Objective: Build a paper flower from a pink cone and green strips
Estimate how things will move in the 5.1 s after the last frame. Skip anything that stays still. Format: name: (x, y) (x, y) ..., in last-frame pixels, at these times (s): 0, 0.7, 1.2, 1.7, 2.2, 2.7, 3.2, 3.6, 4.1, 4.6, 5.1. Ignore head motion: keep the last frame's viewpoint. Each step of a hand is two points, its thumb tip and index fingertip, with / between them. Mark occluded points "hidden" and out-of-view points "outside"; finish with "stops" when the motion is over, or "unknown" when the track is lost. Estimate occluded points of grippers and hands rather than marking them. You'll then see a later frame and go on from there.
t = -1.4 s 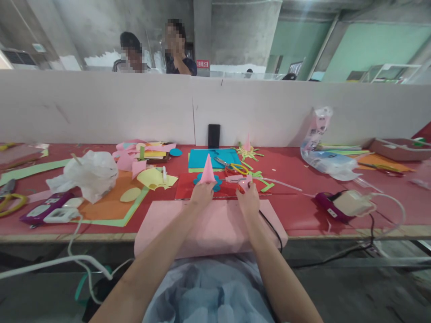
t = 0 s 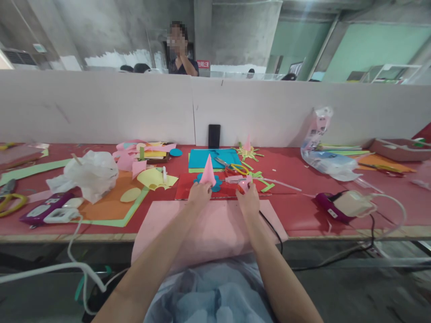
pink hot glue gun: (240, 181) (240, 181) (246, 181) (252, 185) (249, 184) (253, 183) (252, 177) stops
left hand: (208, 188)/(211, 186) (211, 190)/(215, 185) (203, 183)/(207, 177) (201, 182)/(205, 177) (198, 180)/(202, 174) (198, 180)/(201, 174) (198, 181)/(202, 174) (198, 178)/(200, 171) (209, 184)/(203, 170) (207, 183)/(204, 175) (208, 182)/(205, 173)
right hand: (240, 190)/(247, 183) (240, 190)/(247, 184) (244, 189)/(252, 184) (255, 193)/(261, 183) (248, 190)/(253, 182) (254, 190)/(258, 179) (253, 180)/(259, 173) (235, 180)/(230, 176) (226, 187)/(221, 185) (229, 183)/(225, 180) (223, 183)/(221, 180)

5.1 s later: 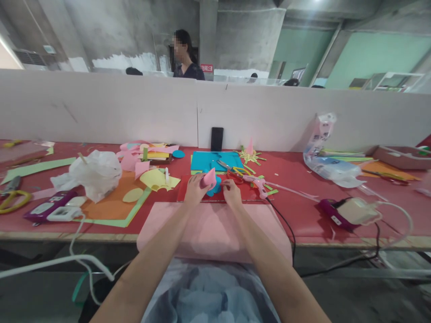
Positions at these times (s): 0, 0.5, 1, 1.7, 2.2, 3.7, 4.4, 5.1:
pink paper cone with blue flower base: (211, 180) (208, 178) (209, 178) (213, 177) (213, 176) (213, 178) (209, 174) (186, 171)
left hand: (210, 184)/(207, 175) (209, 180)/(203, 169) (210, 181)/(208, 171) (210, 186)/(206, 171) (200, 174)/(202, 176) (202, 177)/(204, 180) (200, 176)/(201, 179) (196, 175)/(196, 178)
right hand: (226, 186)/(223, 182) (220, 181)/(220, 186) (221, 180)/(222, 182) (224, 178)/(224, 184) (223, 179)/(222, 181) (223, 179)/(222, 183) (224, 175)/(219, 183) (221, 179)/(219, 180)

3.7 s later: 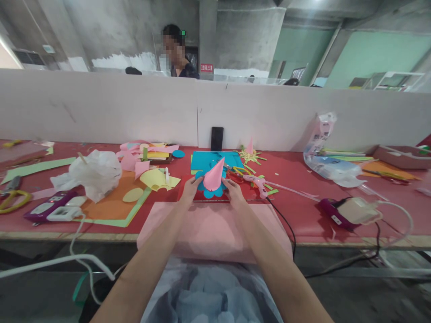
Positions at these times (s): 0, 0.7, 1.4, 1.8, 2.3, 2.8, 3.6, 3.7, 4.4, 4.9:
pink paper cone with blue flower base: (213, 178) (209, 174) (186, 171) (209, 173) (219, 178) (209, 168) (209, 171) (211, 170) (217, 172) (218, 173)
right hand: (223, 179)/(223, 183) (224, 175)/(219, 183) (221, 179)/(219, 180) (208, 196)/(208, 190) (207, 198)/(208, 197) (211, 189)/(210, 193) (241, 173)/(234, 178) (240, 172)/(232, 179) (226, 176)/(231, 184) (226, 176)/(230, 183)

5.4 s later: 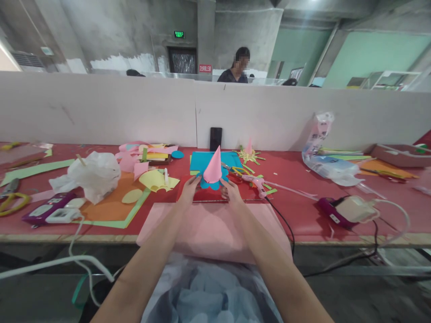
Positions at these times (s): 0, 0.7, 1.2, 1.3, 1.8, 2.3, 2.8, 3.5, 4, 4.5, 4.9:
pink paper cone with blue flower base: (213, 170) (214, 173) (212, 174) (212, 175) (212, 175) (213, 179) (211, 178) (207, 179) stops
left hand: (202, 177)/(204, 177) (208, 181)/(207, 184) (205, 179)/(204, 181) (205, 179)/(204, 180) (204, 178)/(204, 179) (203, 178)/(204, 181) (204, 180)/(201, 178) (206, 183)/(206, 178) (219, 196)/(219, 198) (212, 186)/(216, 186) (208, 181)/(210, 184)
right hand: (221, 178)/(226, 186) (223, 176)/(226, 182) (223, 177)/(225, 184) (223, 177)/(227, 185) (222, 177)/(225, 184) (222, 176)/(226, 183) (227, 176)/(226, 177) (229, 176)/(227, 176) (223, 179)/(221, 177) (217, 183)/(214, 184) (229, 183)/(228, 184)

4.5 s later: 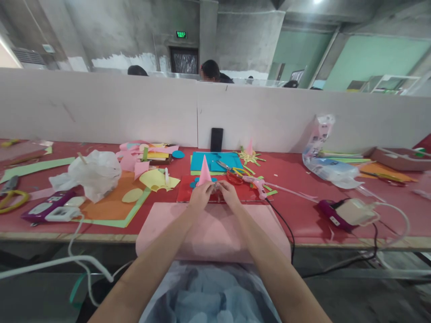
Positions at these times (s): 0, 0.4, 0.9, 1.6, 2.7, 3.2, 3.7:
pink hot glue gun: (257, 184) (257, 184) (257, 183) (271, 174) (261, 170) stops
right hand: (217, 183)/(215, 184) (230, 184)/(228, 184) (261, 192)/(267, 192) (272, 180)/(274, 183) (248, 173)/(250, 174) unknown

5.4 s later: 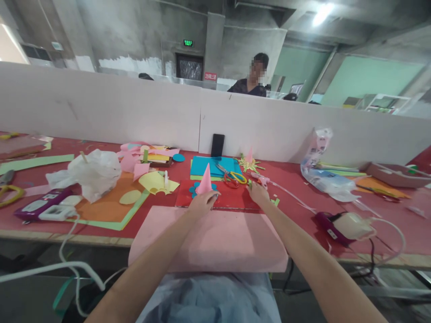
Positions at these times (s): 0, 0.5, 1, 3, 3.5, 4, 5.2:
green paper strip cross: (251, 184) (252, 188) (254, 185) hidden (235, 191) stops
green paper strip cross: (275, 202) (275, 202) (275, 202) (275, 202) (275, 202) (272, 204) (262, 198)
left hand: (215, 196)/(219, 195) (215, 197)/(219, 196) (215, 197)/(219, 196) (218, 206)/(220, 205) stops

